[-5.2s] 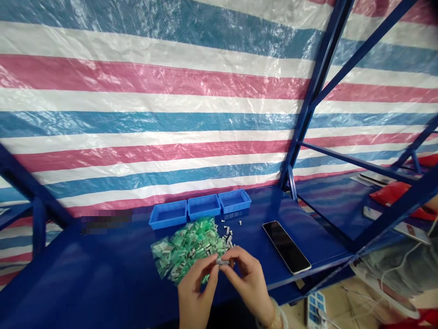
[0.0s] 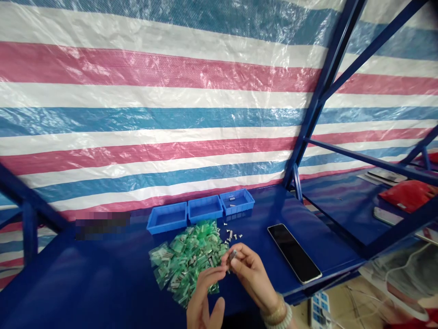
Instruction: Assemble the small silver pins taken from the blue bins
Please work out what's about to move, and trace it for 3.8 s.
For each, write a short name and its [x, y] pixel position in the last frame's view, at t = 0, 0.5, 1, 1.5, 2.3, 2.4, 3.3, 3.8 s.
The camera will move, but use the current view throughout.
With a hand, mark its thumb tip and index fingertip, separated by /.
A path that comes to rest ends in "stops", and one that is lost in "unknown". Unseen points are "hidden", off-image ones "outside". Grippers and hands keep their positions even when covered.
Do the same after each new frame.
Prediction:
small silver pin: [232, 257] [236, 221] [239, 198] [239, 198] [239, 198] [239, 198] hidden hidden
small silver pin: hidden hidden hidden hidden [238, 265] [238, 268] [242, 192] hidden
left hand: [221, 295]/[223, 277] [219, 289]/[223, 278] [214, 274]/[218, 264] [228, 284]/[235, 277] [230, 285]/[230, 264] [232, 288]/[232, 268] [215, 283]/[218, 273] [216, 279]/[218, 270]
right hand: [231, 259]/[230, 257] [244, 208]/[238, 200] [244, 217]/[235, 207] [243, 262]/[234, 259] [235, 265]/[235, 266] [233, 268]/[233, 271] [243, 195]/[242, 191] [235, 235]/[226, 237]

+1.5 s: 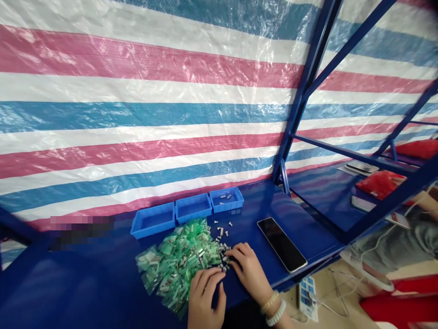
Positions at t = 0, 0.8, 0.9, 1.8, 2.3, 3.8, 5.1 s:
small silver pin: hidden [229, 264] [228, 268] [231, 190] hidden hidden hidden
small silver pin: hidden hidden hidden hidden [219, 232] [224, 213] hidden
left hand: [219, 284]/[226, 276] [221, 286]/[220, 263] [222, 288]/[223, 267] [205, 285]/[208, 274] [206, 281]/[209, 271] [198, 279]/[201, 265] [195, 278]/[191, 263]
right hand: [235, 260]/[225, 258] [225, 265]/[225, 265] [223, 268]/[223, 271] [233, 193]/[231, 189] [226, 233]/[217, 236] [226, 216]/[223, 212] [211, 252]/[207, 245]

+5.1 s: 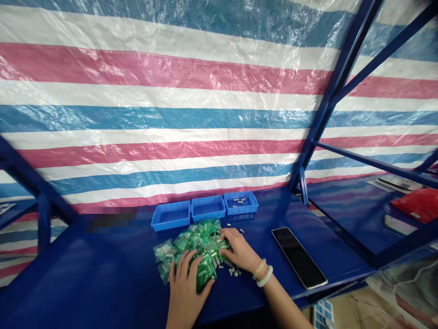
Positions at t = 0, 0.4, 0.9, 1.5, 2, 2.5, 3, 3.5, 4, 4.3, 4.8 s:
small green bag of parts: [222, 244] [221, 242] [221, 241] [219, 242] [220, 239] [237, 217] [248, 218] [232, 226] [233, 225] stops
bunch of green plastic bags: [205, 272] [205, 272] [198, 271] [189, 269] [189, 269] [171, 249] [175, 231] [177, 235] stops
left hand: [207, 274]/[204, 258] [206, 276]/[206, 267] [202, 274]/[205, 269] [193, 269]/[189, 263] [193, 269]/[189, 263] [172, 251]/[163, 245] [178, 229]/[172, 221] [177, 233]/[175, 225] [198, 232]/[199, 225] [210, 232]/[212, 227] [214, 233]/[216, 226]
right hand: [223, 251]/[220, 243] [223, 248]/[220, 242] [221, 246]/[220, 240] [218, 246]/[217, 238] [222, 242]/[221, 239] [244, 214]/[249, 213] [247, 213]/[251, 207] [232, 223]/[233, 219] [220, 231]/[221, 233] [214, 230]/[216, 228] [227, 233]/[227, 233]

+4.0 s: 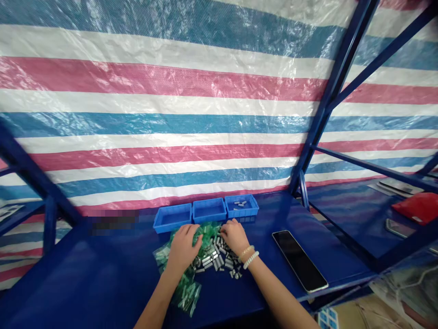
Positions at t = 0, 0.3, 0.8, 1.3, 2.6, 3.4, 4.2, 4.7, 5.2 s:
small silver pin: hidden hidden [231, 235] [219, 260] hidden hidden hidden hidden hidden
small silver pin: hidden hidden hidden hidden hidden hidden [221, 253] [228, 248] [236, 203]
left hand: [200, 234]/[201, 227] [212, 234]/[213, 229] [215, 235]/[217, 228] [214, 262]/[214, 255] [198, 218]/[198, 218] [203, 224]/[203, 215] [224, 258]/[223, 254] [217, 263]/[217, 257] [206, 259]/[209, 254]
right hand: [221, 233]/[222, 235] [216, 232]/[218, 230] [228, 234]/[228, 235] [217, 260]/[215, 261] [220, 225]/[215, 226] [222, 236]/[215, 237] [223, 254]/[219, 253] [228, 251]/[225, 246] [238, 212]/[230, 209]

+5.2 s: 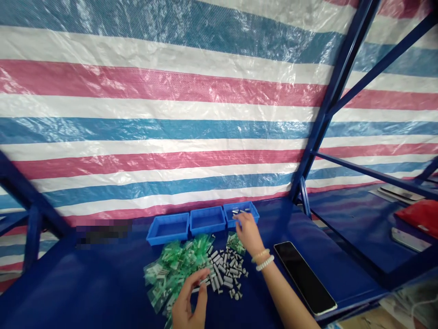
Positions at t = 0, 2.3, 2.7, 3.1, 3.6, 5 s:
small silver pin: hidden hidden [225, 254] [219, 288] [225, 273] hidden
right hand: [237, 222]/[229, 219] [230, 257]/[223, 259] [230, 253]/[225, 255] [217, 288]/[216, 292] [224, 276]/[221, 274] [243, 278]/[235, 278]

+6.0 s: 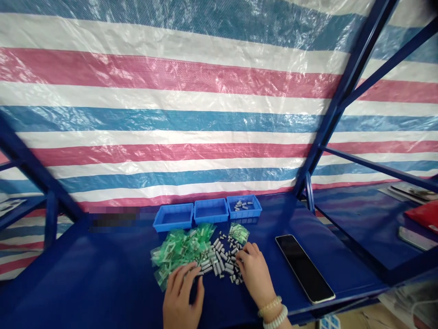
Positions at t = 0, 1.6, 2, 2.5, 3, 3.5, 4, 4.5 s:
heap of loose silver pins: [222, 259] [222, 259] [222, 259] [222, 259] [227, 258] [229, 251] stops
left hand: [198, 279]/[201, 270] [212, 287]/[214, 276] [212, 282]/[212, 272] [212, 284]/[214, 275] [218, 272]/[223, 270] [222, 266]/[229, 260] [230, 262]/[231, 259] [222, 261]/[229, 257]
right hand: [242, 258]/[236, 263] [243, 227]/[239, 224] [249, 225]/[245, 223] [236, 271]/[232, 273] [233, 283]/[235, 269] [239, 266]/[237, 261] [247, 275]/[242, 268] [247, 274]/[235, 267]

